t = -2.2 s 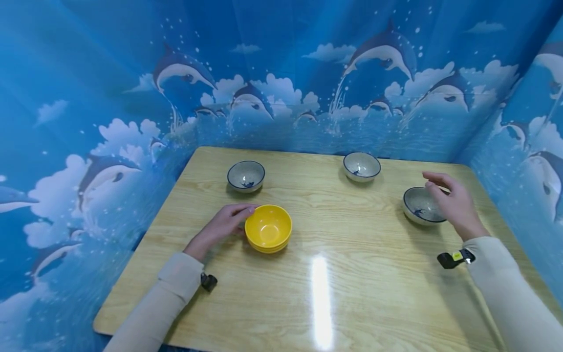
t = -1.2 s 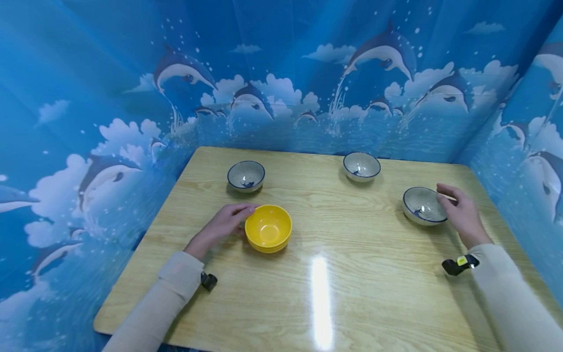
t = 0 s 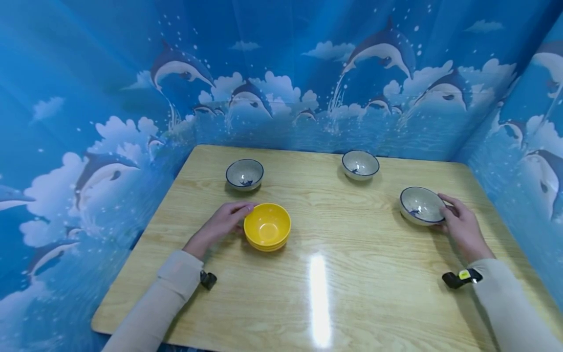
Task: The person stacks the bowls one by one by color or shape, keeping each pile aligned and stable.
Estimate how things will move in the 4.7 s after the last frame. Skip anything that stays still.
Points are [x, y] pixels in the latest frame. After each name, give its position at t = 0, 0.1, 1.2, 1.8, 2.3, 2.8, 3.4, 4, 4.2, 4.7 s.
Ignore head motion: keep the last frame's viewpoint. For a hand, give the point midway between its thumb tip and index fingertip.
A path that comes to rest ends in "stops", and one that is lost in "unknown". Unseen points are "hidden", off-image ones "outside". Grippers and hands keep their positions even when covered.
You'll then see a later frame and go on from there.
blue-rimmed ceramic bowl with fish motif: [422, 206] [421, 207] [386, 225] [369, 236] [361, 240] stops
left hand: [256, 205] [256, 205] [256, 205] [256, 204] [256, 204] [255, 204] [246, 193] [228, 173] [225, 169] [224, 169]
right hand: [439, 199] [437, 200] [398, 212] [379, 219] [371, 223] [372, 223] [375, 223] stops

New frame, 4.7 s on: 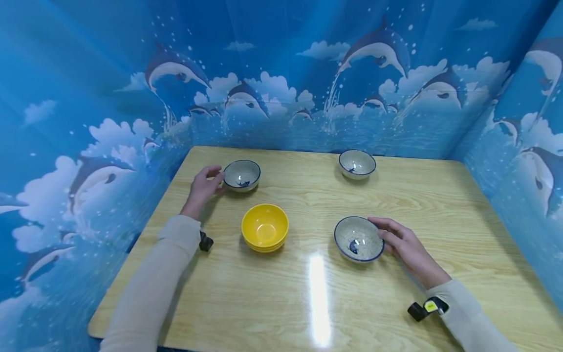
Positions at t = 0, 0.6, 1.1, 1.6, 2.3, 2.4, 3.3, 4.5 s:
blue-rimmed ceramic bowl with fish motif: [241, 175] [242, 175] [241, 175] [241, 176] [256, 172] [260, 172] [286, 180] [330, 210]
left hand: [221, 170] [224, 172] [225, 173] [225, 173] [238, 165] [241, 165] [268, 169] [314, 196]

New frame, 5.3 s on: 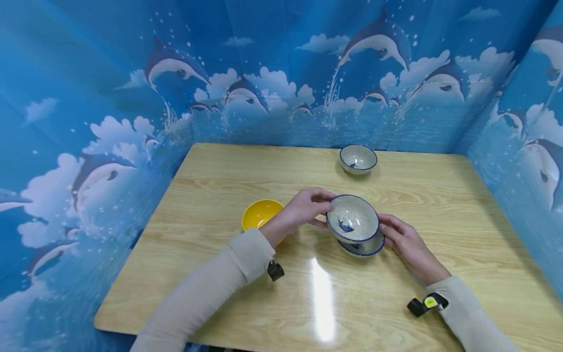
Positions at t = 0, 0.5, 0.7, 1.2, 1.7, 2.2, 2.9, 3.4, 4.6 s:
blue-rimmed ceramic bowl with fish motif: [353, 219] [357, 226] stops
left hand: [336, 203] [343, 209] stops
right hand: [375, 220] [374, 220] [375, 220] [378, 219] [377, 219] [377, 219] [377, 218] [381, 205] [385, 172]

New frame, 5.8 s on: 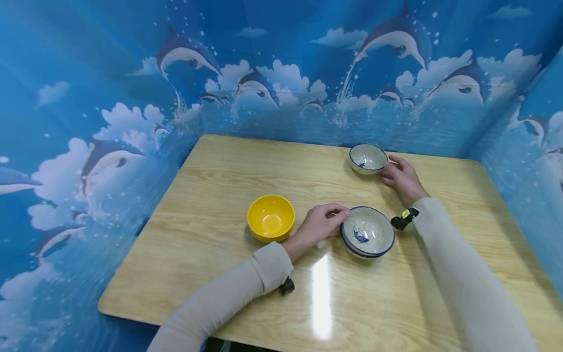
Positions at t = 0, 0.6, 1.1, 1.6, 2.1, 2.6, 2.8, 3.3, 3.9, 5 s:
blue-rimmed ceramic bowl with fish motif: [369, 158] [369, 160] [370, 162] [376, 167] [385, 175] [388, 183] [391, 185] [393, 190] [387, 203] [379, 225]
right hand: [387, 158] [383, 159] [385, 162] [393, 166] [401, 172] [405, 180] [406, 181] [409, 184] [405, 194] [396, 205]

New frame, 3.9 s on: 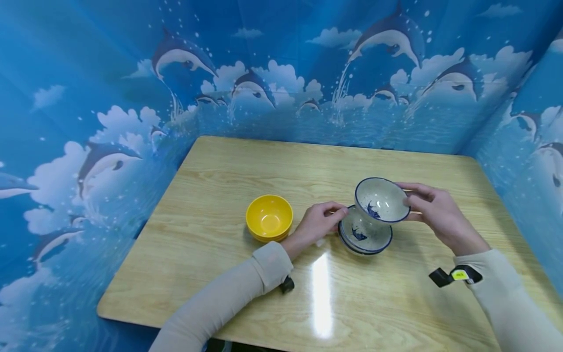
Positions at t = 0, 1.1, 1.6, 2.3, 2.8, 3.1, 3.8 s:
blue-rimmed ceramic bowl with fish motif: [383, 200] [376, 222] [372, 223] stops
right hand: [400, 191] [392, 202] [390, 206] [387, 209] stops

